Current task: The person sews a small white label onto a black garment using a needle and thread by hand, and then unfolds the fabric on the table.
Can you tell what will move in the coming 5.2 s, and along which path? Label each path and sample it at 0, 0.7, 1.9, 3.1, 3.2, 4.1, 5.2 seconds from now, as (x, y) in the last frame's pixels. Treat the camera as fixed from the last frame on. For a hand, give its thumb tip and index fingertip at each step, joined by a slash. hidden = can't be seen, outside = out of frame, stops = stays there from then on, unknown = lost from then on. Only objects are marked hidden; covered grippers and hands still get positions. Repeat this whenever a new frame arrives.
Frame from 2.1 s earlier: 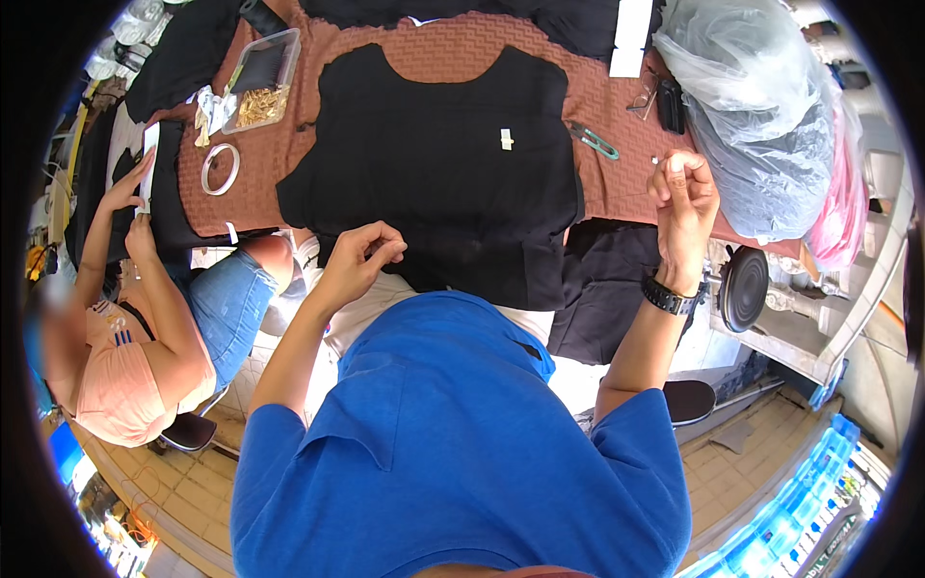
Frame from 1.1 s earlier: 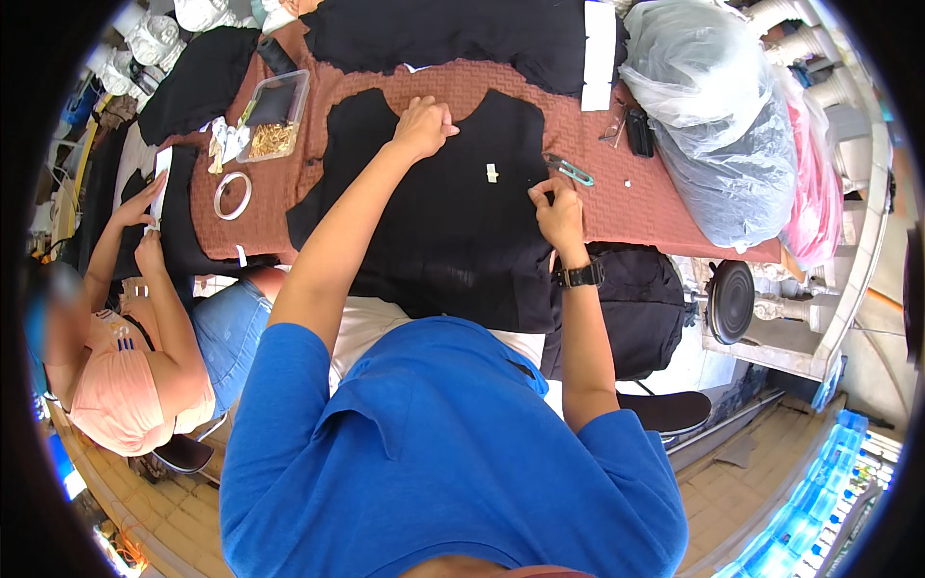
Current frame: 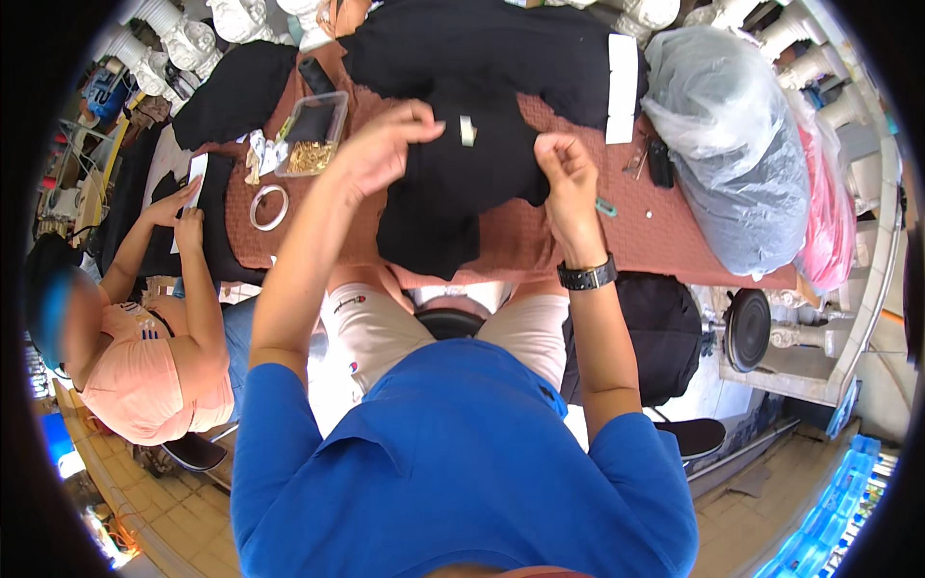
black garment with white label: (455, 181) (459, 207) (454, 211) (458, 212) (458, 212) (463, 210) (461, 201)
left hand: (437, 129)/(433, 123) (448, 184)/(471, 159) (465, 200)/(457, 156) (470, 211)/(462, 164) (469, 213)/(463, 165) (466, 186)/(464, 141) (477, 175)/(464, 121)
right hand: (539, 142)/(539, 142) (759, 271)/(762, 256) (480, 223)/(472, 201) (482, 225)/(477, 199) (488, 224)/(485, 198) (751, 176)/(742, 159) (504, 182)/(500, 171)

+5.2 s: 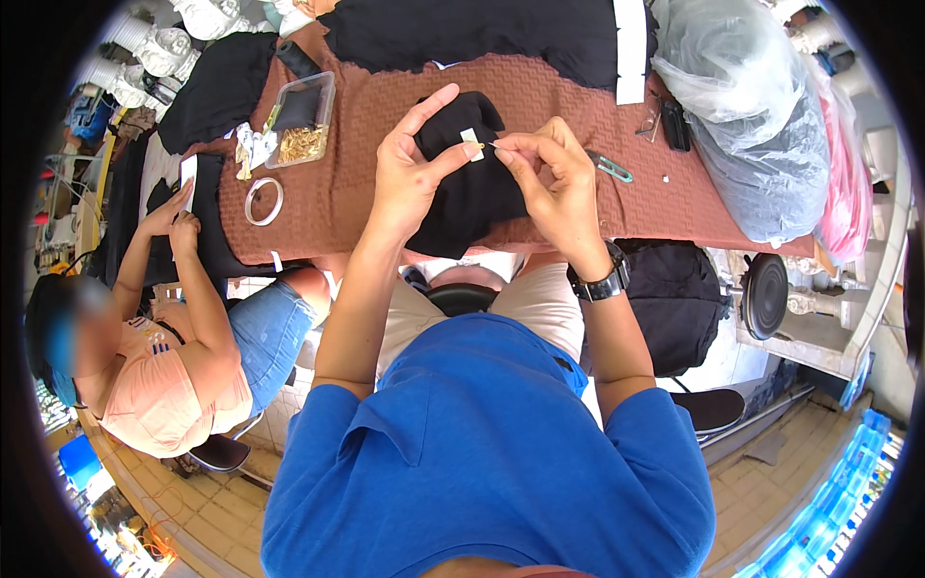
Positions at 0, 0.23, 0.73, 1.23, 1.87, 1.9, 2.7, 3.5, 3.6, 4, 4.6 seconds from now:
sewing needle with thread: (488, 143) (486, 142) (484, 141) (489, 143) (493, 146) (493, 146) (483, 149) (779, 229) (708, 197) (493, 148) (492, 146)
left hand: (478, 149)/(458, 91) (479, 148)/(457, 89) (477, 148)/(458, 89) (481, 149)/(462, 90) (484, 153)/(470, 96) (485, 155)/(472, 97) (487, 150)/(469, 99) (456, 145)/(442, 100) (474, 147)/(458, 97) (479, 153)/(462, 96) (483, 155)/(466, 98)
right hand: (509, 156)/(503, 144) (508, 155)/(499, 142) (508, 156)/(498, 141) (511, 154)/(503, 142) (510, 153)/(506, 143) (510, 153)/(506, 143) (500, 152)/(491, 140) (827, 263)/(838, 258) (710, 163)/(719, 160) (514, 152)/(509, 143) (511, 157)/(503, 144)

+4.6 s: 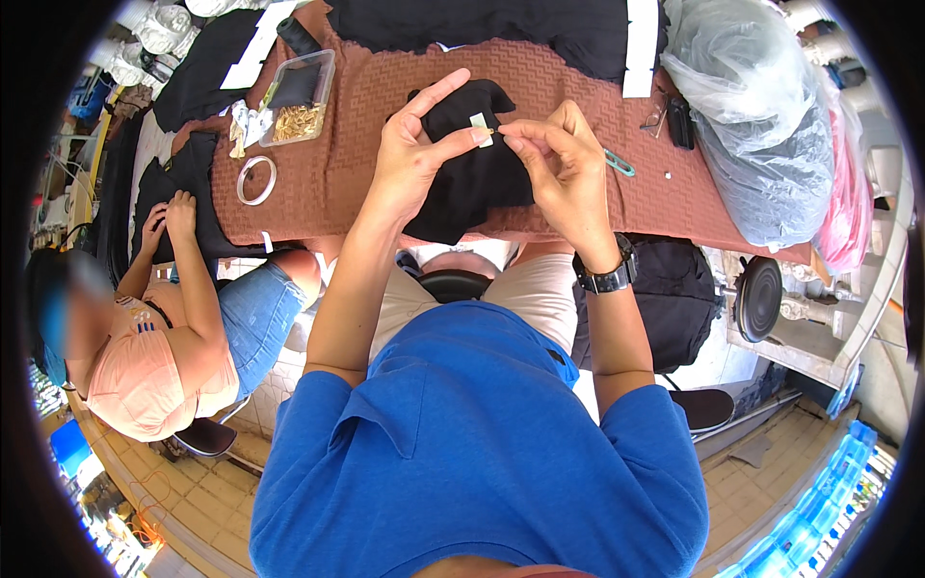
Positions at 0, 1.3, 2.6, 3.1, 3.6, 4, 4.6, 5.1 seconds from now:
sewing needle with thread: (496, 130) (501, 137) hidden (560, 138) (497, 130) (497, 131) (501, 134) (503, 142)
right hand: (516, 143)/(508, 129) (510, 144)/(509, 136) (804, 246)/(818, 237) (601, 148)/(601, 117) (523, 145)/(514, 128) (522, 144)/(511, 129) (522, 142)/(512, 130) (520, 149)/(515, 141)

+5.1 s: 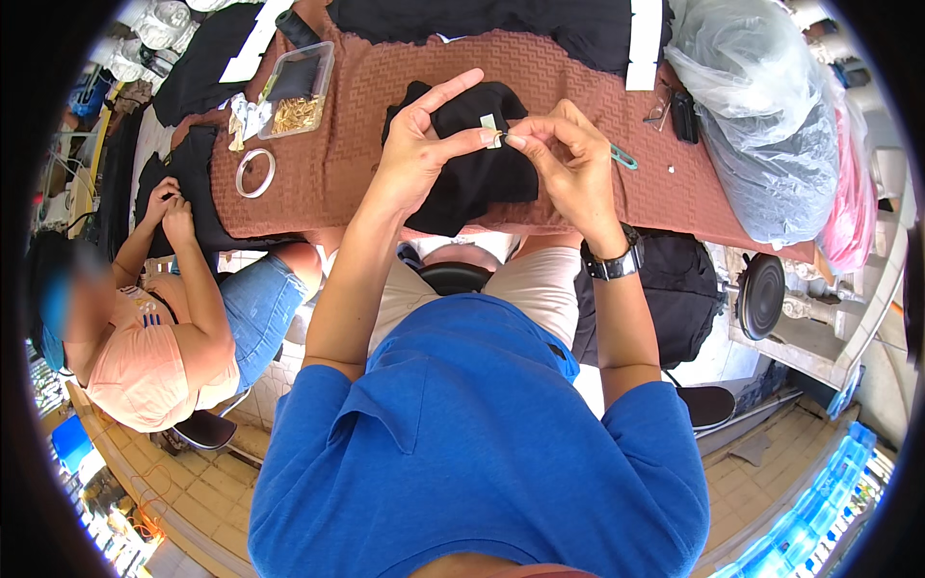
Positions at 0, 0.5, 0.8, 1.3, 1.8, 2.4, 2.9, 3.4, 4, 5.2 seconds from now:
black garment with white label: (465, 160) (466, 162) (462, 161) (460, 162) (464, 156) (464, 156) (460, 156) (469, 159) (466, 140) (443, 157)
sewing needle with thread: (503, 133) (508, 138) (494, 134) hidden hidden (499, 124) (500, 132) (510, 151) (486, 119) (434, 130)
left hand: (491, 137)/(479, 80) (496, 147)/(485, 92) (504, 138)/(489, 83) (477, 136)/(465, 85) (480, 126)/(463, 71) (488, 129)/(467, 65) (487, 134)/(490, 74) (493, 146)/(500, 83) (455, 113)/(449, 77) (399, 133)/(427, 126)
right hand: (520, 140)/(515, 132) (517, 141)/(517, 123) (512, 136)/(506, 128) (746, 164)/(764, 149) (593, 132)/(591, 119) (514, 143)/(510, 127) (514, 147)/(512, 131) (537, 87)/(513, 106) (488, 63)/(489, 51) (499, 154)/(501, 149)

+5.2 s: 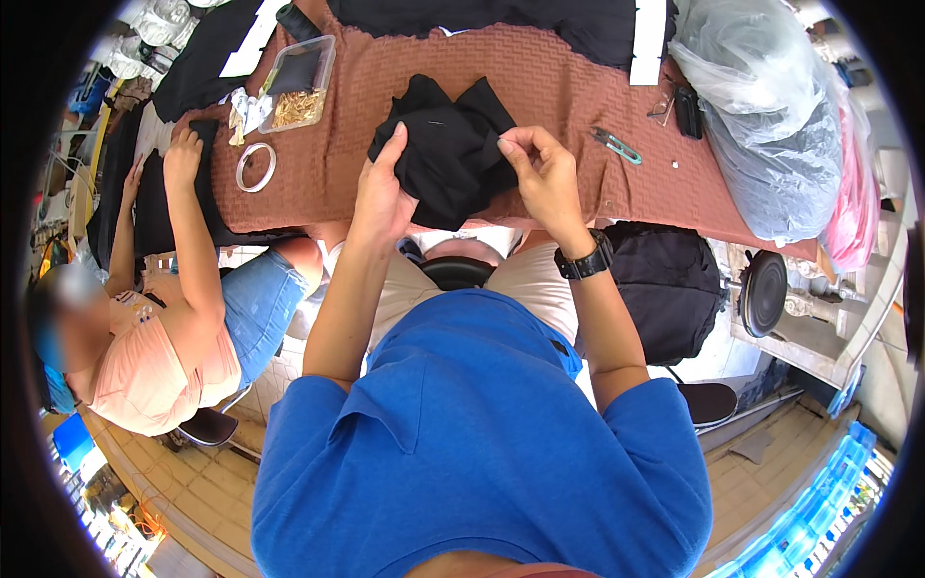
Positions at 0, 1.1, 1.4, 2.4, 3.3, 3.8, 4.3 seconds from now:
sewing needle with thread: (437, 123) (780, 259) (823, 356) (834, 341) (482, 104) (485, 94) (484, 91)
left hand: (400, 126)/(429, 119) (471, 128)/(469, 126) (464, 131)/(459, 123) (445, 78)/(469, 86) (469, 82)/(480, 98) (460, 93)/(482, 97) (465, 93)/(483, 101)
right hand: (502, 148)/(504, 143) (832, 371)/(843, 315) (832, 466)/(846, 419) (851, 408)/(851, 380) (481, 115)/(483, 107) (481, 111)/(487, 100) (480, 110)/(483, 98)

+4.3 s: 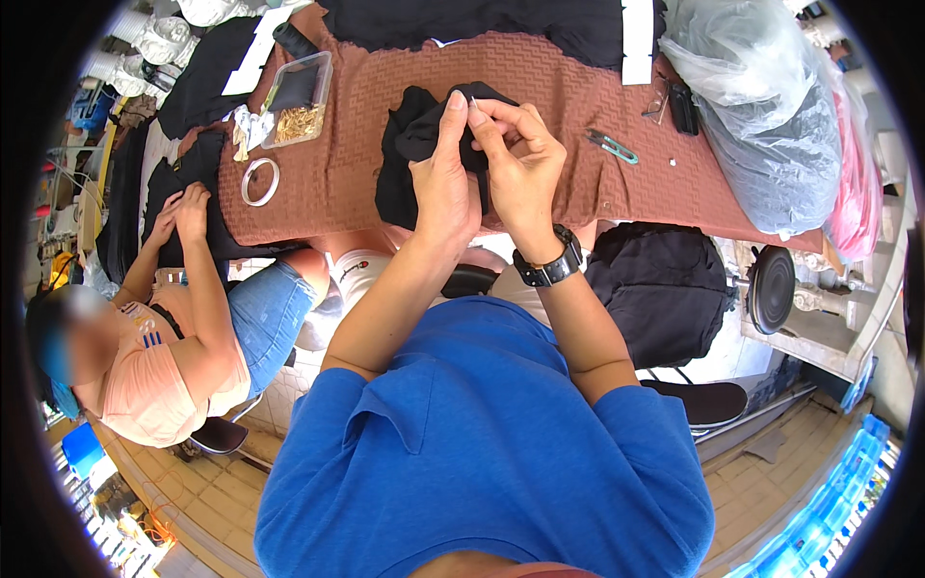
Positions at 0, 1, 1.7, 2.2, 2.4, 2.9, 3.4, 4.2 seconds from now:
sewing needle with thread: (473, 98) (461, 98) (461, 96) (461, 92) (458, 94) (454, 102) (463, 95) (482, 101)
left hand: (454, 102)/(472, 108) (445, 98)/(458, 100) (450, 97)/(459, 101) (447, 98)/(460, 99) (445, 97)/(456, 99) (440, 96)/(454, 94) (451, 101)/(457, 96) (481, 113)/(488, 104)
right hand: (470, 117)/(472, 106) (462, 114)/(463, 103) (463, 110)/(464, 99) (466, 106)/(466, 97) (465, 114)/(463, 104) (478, 115)/(489, 105) (482, 109)/(486, 110) (484, 87)/(475, 80)

